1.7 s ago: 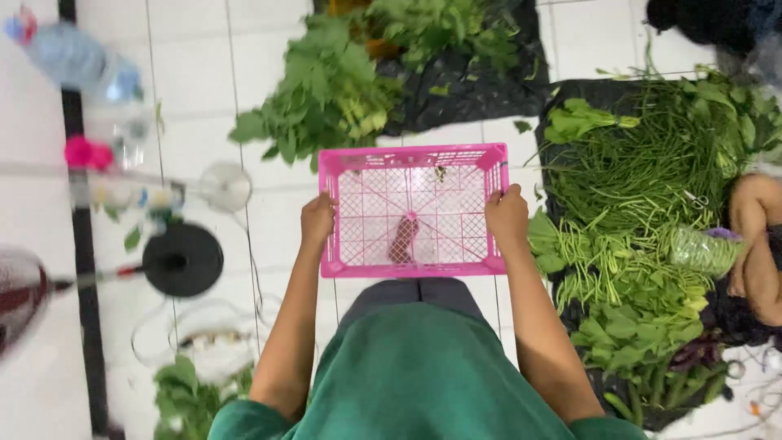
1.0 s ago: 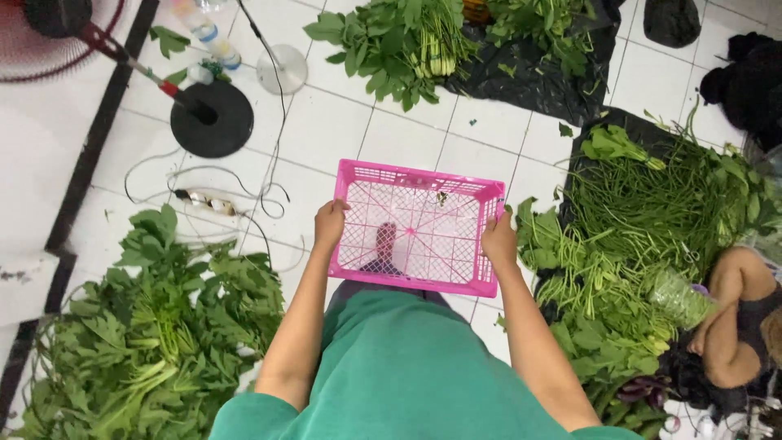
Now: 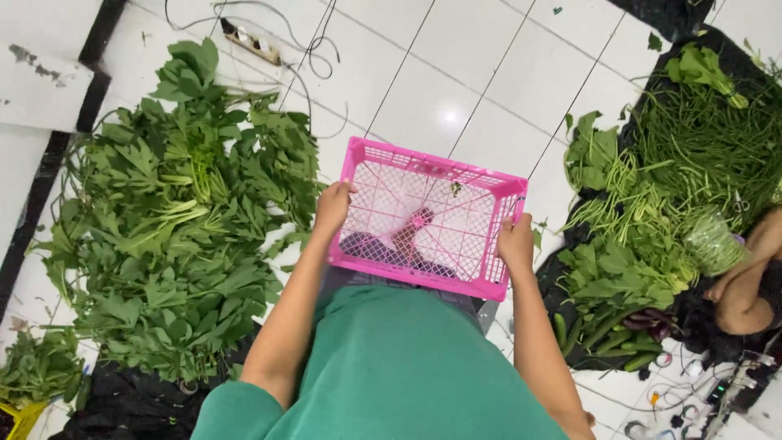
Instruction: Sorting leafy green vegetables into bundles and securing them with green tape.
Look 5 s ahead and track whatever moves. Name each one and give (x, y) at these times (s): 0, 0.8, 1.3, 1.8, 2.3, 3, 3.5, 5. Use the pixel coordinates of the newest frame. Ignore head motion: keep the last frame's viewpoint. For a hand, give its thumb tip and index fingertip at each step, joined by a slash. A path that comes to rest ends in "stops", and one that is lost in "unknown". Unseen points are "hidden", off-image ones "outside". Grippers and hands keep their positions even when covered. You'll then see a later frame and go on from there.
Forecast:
pink plastic basket: (426, 219) (424, 247) (409, 250) (392, 214) (395, 233) (380, 255) (385, 279) (391, 276)
left hand: (348, 185)/(358, 192) (342, 254)/(355, 261) (331, 266)/(341, 269) (312, 226)/(323, 234) (323, 232)/(330, 240) (306, 278)/(320, 284) (311, 296)/(321, 306) (313, 285)/(324, 294)
right hand: (511, 218)/(510, 224) (497, 214)/(501, 211) (473, 212)/(478, 206) (448, 183)/(452, 177) (464, 221)/(472, 214) (433, 212)/(437, 209) (441, 240)/(448, 234) (456, 240)/(455, 247)

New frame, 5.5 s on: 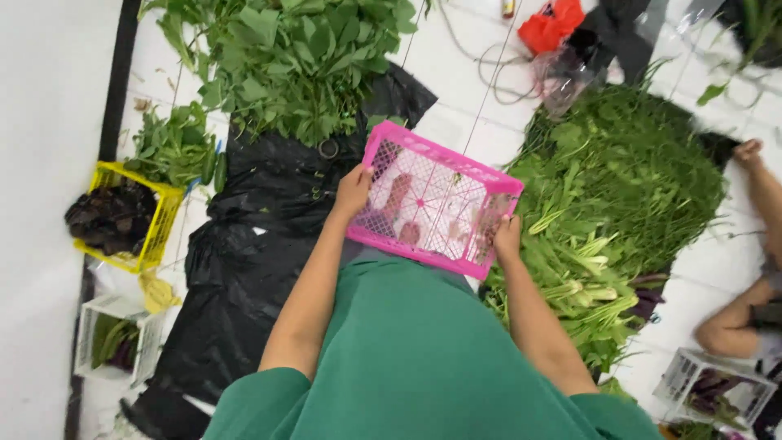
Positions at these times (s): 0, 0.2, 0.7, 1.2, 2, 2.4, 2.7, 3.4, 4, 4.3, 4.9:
pink plastic basket: (430, 200) (416, 194) (328, 234) (266, 294) (285, 315) (259, 278) (276, 240) (312, 221) (305, 231) (331, 247) (403, 189)
left hand: (369, 168)/(373, 175) (350, 164)/(356, 164) (250, 258)/(262, 256) (217, 359)/(225, 348) (228, 381)/(239, 371) (175, 336)/(189, 329) (191, 264)/(205, 264) (229, 201)/(234, 214) (226, 225)/(231, 232) (265, 244)/(264, 249) (363, 150)/(360, 153)
right hand: (506, 217)/(500, 220) (490, 204)/(485, 208) (394, 186)/(395, 189) (294, 227)/(300, 220) (316, 239)/(315, 239) (321, 210)/(317, 210) (340, 202)/(338, 206) (379, 220)/(378, 223) (378, 223)/(375, 228) (401, 241)/(397, 244) (445, 223)/(450, 225)

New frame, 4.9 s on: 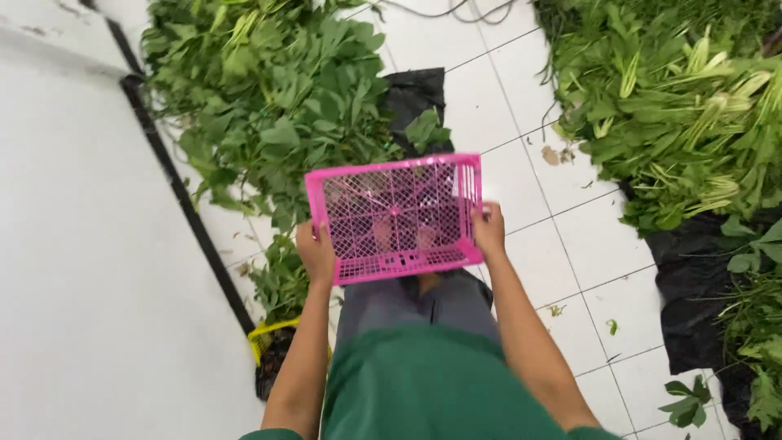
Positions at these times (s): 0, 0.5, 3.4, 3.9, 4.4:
pink plastic basket: (396, 218) (415, 148) (427, 164) (433, 165) (435, 161)
left hand: (320, 223)/(321, 226) (374, 128)/(365, 124) (415, 199)/(417, 187) stops
right hand: (472, 210)/(481, 205) (459, 170)/(469, 172) unknown

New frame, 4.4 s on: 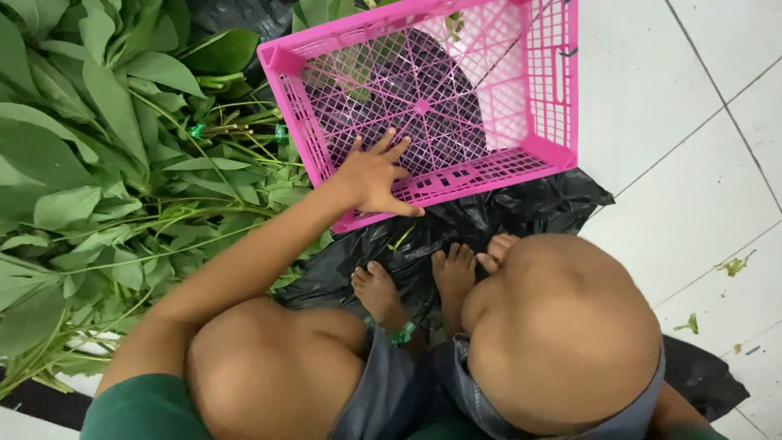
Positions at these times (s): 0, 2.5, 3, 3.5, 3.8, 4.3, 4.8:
pink plastic basket: (423, 105) hidden hidden outside outside (98, 96) (214, 36)
dark-handled scissors: hidden hidden hidden hidden hidden (407, 54) (443, 85)

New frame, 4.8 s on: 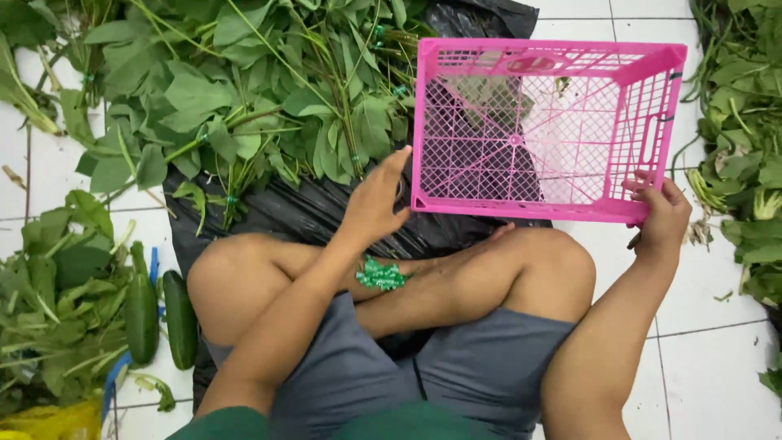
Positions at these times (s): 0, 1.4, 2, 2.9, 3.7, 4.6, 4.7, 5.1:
pink plastic basket: (538, 132) (513, 166) (577, 138) (595, 174) (577, 185) stops
dark-handled scissors: (635, 240) (643, 249) (646, 269) (632, 324) (416, 313) (309, 153) (319, 161) (320, 170)
left hand: (404, 210)/(406, 152) (370, 183)/(330, 176) (377, 192)/(340, 176) (406, 234)/(396, 217) (424, 346)/(408, 292) (207, 109)/(192, 97) (224, 125)/(201, 111) (241, 134)/(213, 117)
right hand: (646, 195)/(642, 172) (632, 205)/(630, 186) (665, 232)/(667, 209) (681, 250)/(659, 258) (441, 310)/(405, 289) (301, 170)/(302, 157) (309, 168)/(312, 163) (312, 178)/(319, 175)

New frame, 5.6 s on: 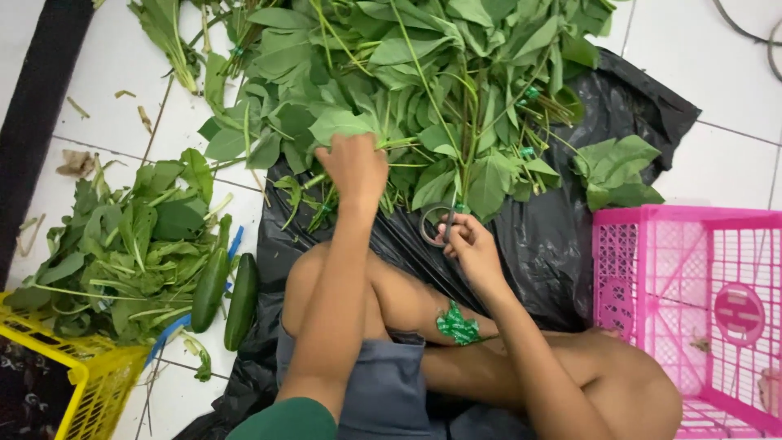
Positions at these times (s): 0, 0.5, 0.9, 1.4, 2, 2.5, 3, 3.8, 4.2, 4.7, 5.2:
dark-handled scissors: (450, 220) (480, 219) (499, 216) (495, 213) (521, 216) (576, 217) (637, 303) (530, 341) (525, 332) (511, 322) (515, 315)
taped bundle of leafy stems: (442, 92) (442, 92) (442, 92) (468, 94) (497, 89) (593, 82) (537, 98) (491, 86) (500, 85) (518, 88) (520, 89)
left hand: (380, 149)/(373, 146) (464, 202)/(456, 191) (479, 215)/(472, 195) (480, 202)/(471, 182) (530, 183)/(517, 208) (597, 257)/(583, 274) (535, 222)/(556, 211) (513, 212)/(537, 189) (518, 217)/(547, 192) (526, 222)/(556, 197) (530, 223)/(559, 200)
right hand: (443, 227)/(444, 220) (472, 226)/(477, 218) (493, 219)/(497, 213) (492, 215)/(494, 211) (517, 214)/(514, 210) (584, 221)/(563, 197) (604, 318)/(613, 292) (532, 365)/(522, 347) (524, 355)/(515, 338) (501, 331)/(507, 309) (506, 323)/(512, 306)

